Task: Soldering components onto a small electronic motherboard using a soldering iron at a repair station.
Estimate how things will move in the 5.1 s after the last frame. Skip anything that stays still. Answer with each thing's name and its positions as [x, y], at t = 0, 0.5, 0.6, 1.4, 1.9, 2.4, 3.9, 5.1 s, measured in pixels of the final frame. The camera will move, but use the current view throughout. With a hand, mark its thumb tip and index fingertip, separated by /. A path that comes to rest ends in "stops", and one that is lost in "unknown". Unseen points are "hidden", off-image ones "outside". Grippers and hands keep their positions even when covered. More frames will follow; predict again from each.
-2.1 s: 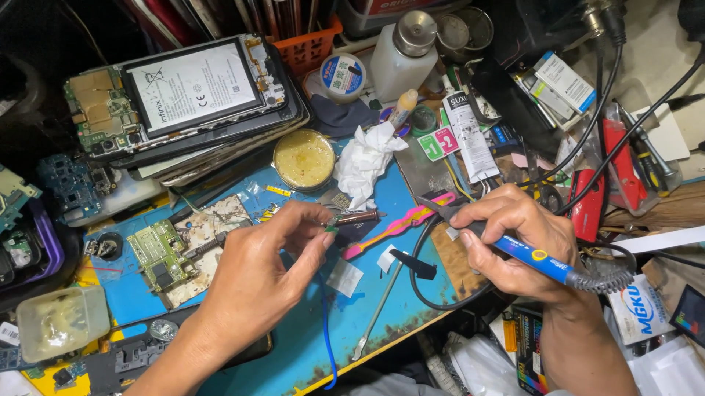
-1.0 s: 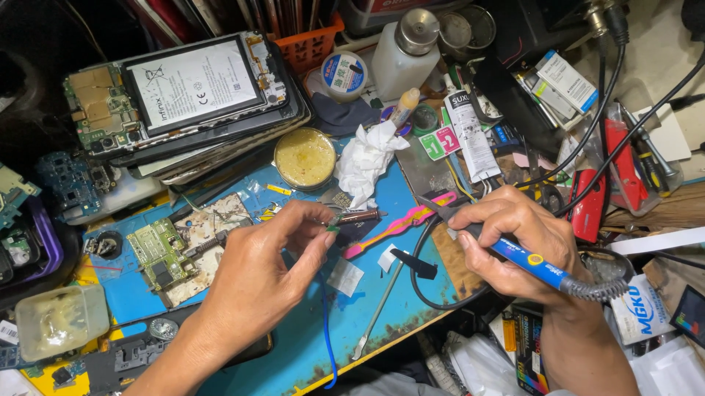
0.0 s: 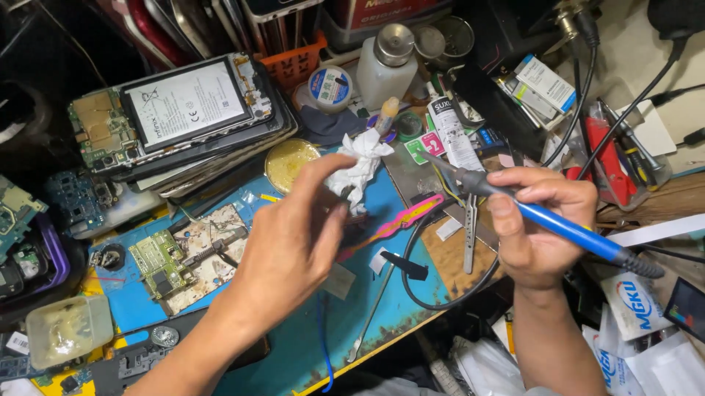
blue soldering iron: [534, 212] [566, 208] [569, 208] [546, 207] [535, 218] [551, 218] [506, 208] [582, 260]
crumpled white tissue: [359, 165] [359, 165] [359, 165] [359, 165] [359, 165] [359, 165] [359, 165] [511, 81]
flux syringe in purple spool: [384, 121] [382, 119] [376, 123] [389, 142] [409, 219] [388, 169] [386, 121] hidden
left hand: [341, 211]/[350, 164] [387, 145]/[361, 129] [383, 146]/[358, 126] [390, 162]/[396, 131] [374, 173]/[383, 152] [395, 189]/[393, 171] [378, 142]/[386, 126] [514, 133]/[505, 39]
right hand: [501, 196]/[535, 191] [544, 188]/[567, 192] [549, 188]/[573, 192] [523, 186]/[528, 187] [514, 195]/[521, 195] [532, 193]/[538, 193] [485, 194]/[473, 184] [574, 238]/[591, 247]

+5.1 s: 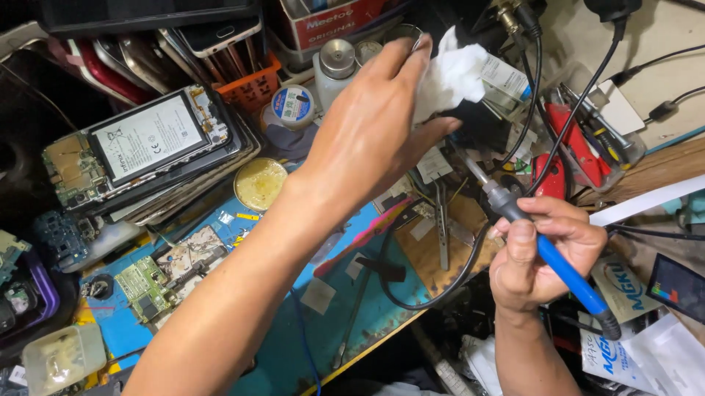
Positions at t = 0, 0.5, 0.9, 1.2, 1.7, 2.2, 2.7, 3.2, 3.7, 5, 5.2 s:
blue soldering iron: [538, 242] [557, 258] [509, 257] [482, 242] [458, 245] [447, 249] [444, 253] [437, 254] [430, 255] [452, 249] [451, 245]
green and pink numbered sticker strip: hidden hidden [432, 59] [415, 63] stops
left hand: [455, 126]/[430, 40] [394, 161]/[392, 175] [394, 135]/[409, 133] [352, 188]/[367, 183] [320, 210]/[346, 178] [273, 289]/[278, 229] [255, 288]/[264, 247] [251, 286]/[260, 245] [249, 286]/[258, 249] [239, 290]/[240, 251] [237, 285]/[237, 264]
right hand: [526, 222]/[547, 228] [549, 242]/[569, 248] [482, 241]/[513, 243] [449, 229]/[484, 230] [429, 234]/[457, 228] [419, 233]/[443, 237] [415, 237]/[439, 241] [407, 238]/[428, 243] [398, 239]/[418, 245] [421, 238]/[446, 238] [421, 233]/[443, 233]

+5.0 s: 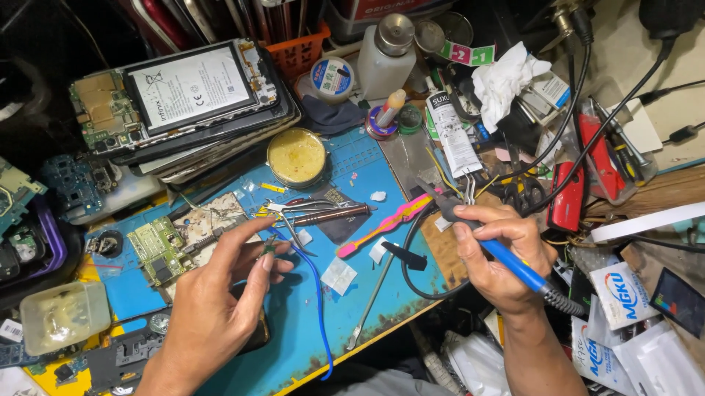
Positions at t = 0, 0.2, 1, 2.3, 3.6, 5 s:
blue soldering iron: [490, 243] [489, 239] [473, 241] [478, 241] [476, 243] [477, 249]
left hand: [267, 263]/[271, 223] [266, 258]/[266, 236] [268, 258]/[272, 247] stops
right hand: [458, 229]/[484, 232] [458, 224]/[482, 227] [440, 222]/[462, 231] [444, 224]/[468, 228] [443, 227]/[467, 234] [447, 230]/[470, 239]

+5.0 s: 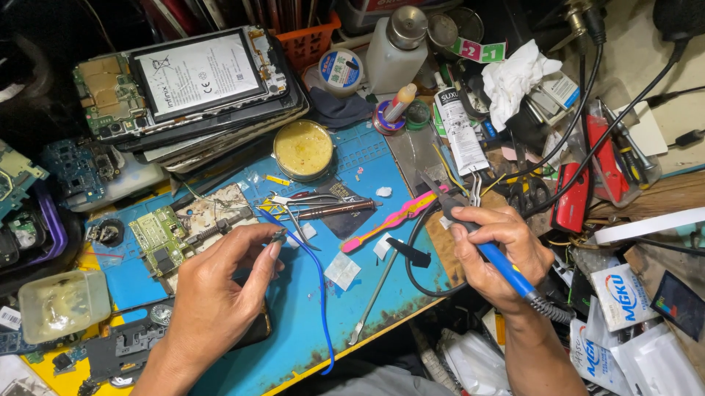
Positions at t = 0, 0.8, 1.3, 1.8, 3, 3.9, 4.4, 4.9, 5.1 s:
blue soldering iron: [485, 247] [483, 247] [484, 248] [498, 246] [493, 243] [470, 274] [499, 237] [517, 226] [501, 228]
small green circuit board: [277, 236] [277, 237] [278, 237] [278, 236] [277, 237] [268, 232] [258, 239] [281, 248] [285, 250]
left hand: [275, 250]/[279, 237] [274, 250]/[278, 235] [274, 250]/[278, 235] [274, 250]/[278, 237] [275, 251]/[279, 238] [264, 243]/[268, 227] [255, 252]/[257, 229] [275, 260]/[277, 240] [280, 262]/[281, 242]
right hand: [454, 227]/[478, 237] [451, 230]/[473, 238] [451, 229]/[474, 239] [464, 230]/[491, 233] [462, 225]/[484, 231] [450, 264]/[482, 274] [474, 224]/[501, 220] [499, 208]/[530, 222] [481, 212]/[511, 223]

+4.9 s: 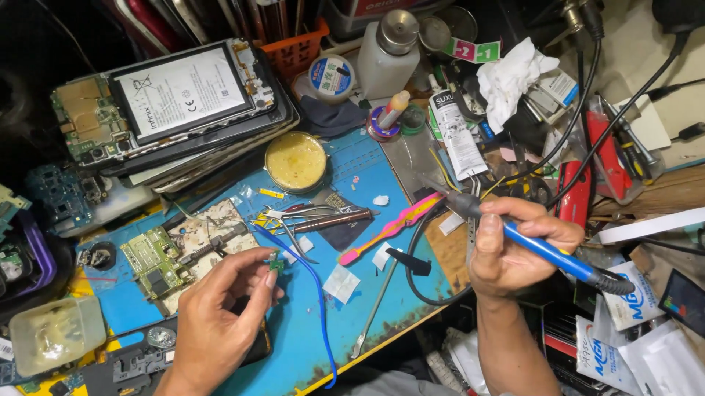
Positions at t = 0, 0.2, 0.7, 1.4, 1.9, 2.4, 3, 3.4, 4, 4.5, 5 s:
blue soldering iron: [518, 234] [501, 236] [491, 237] [489, 239] [490, 240] [488, 239] [487, 239] [487, 239] [488, 240] [535, 246] [523, 240]
right hand: [499, 216]/[531, 229] [480, 220]/[512, 231] [470, 222]/[500, 229] [466, 223]/[496, 230] [469, 225]/[499, 232] [465, 224]/[496, 231] [464, 222]/[496, 231] [464, 222]/[496, 231] [465, 223]/[497, 232] [518, 229]/[550, 241] [501, 220]/[530, 232]

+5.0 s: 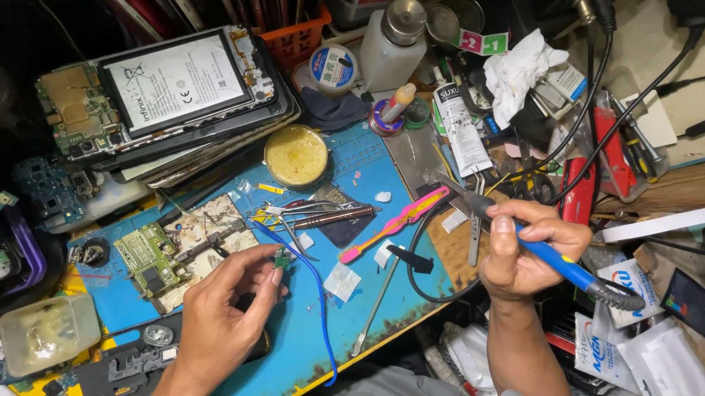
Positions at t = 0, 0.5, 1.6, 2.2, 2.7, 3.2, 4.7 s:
blue soldering iron: [529, 239] [494, 240] [493, 240] [491, 241] [493, 241] [647, 311] outside
small green circuit board: [282, 262] [282, 262] [282, 262] [282, 262] [282, 261] [277, 258] [264, 253]
left hand: [277, 276]/[278, 253] [277, 276]/[278, 254] [276, 276]/[277, 254] [278, 275]/[277, 254] [277, 275]/[278, 254] [272, 268]/[270, 244] [264, 260]/[258, 237]
right hand: [507, 218]/[537, 230] [469, 223]/[498, 231] [470, 224]/[501, 231] [469, 224]/[500, 231] [469, 224]/[499, 232] [640, 297]/[658, 303] outside

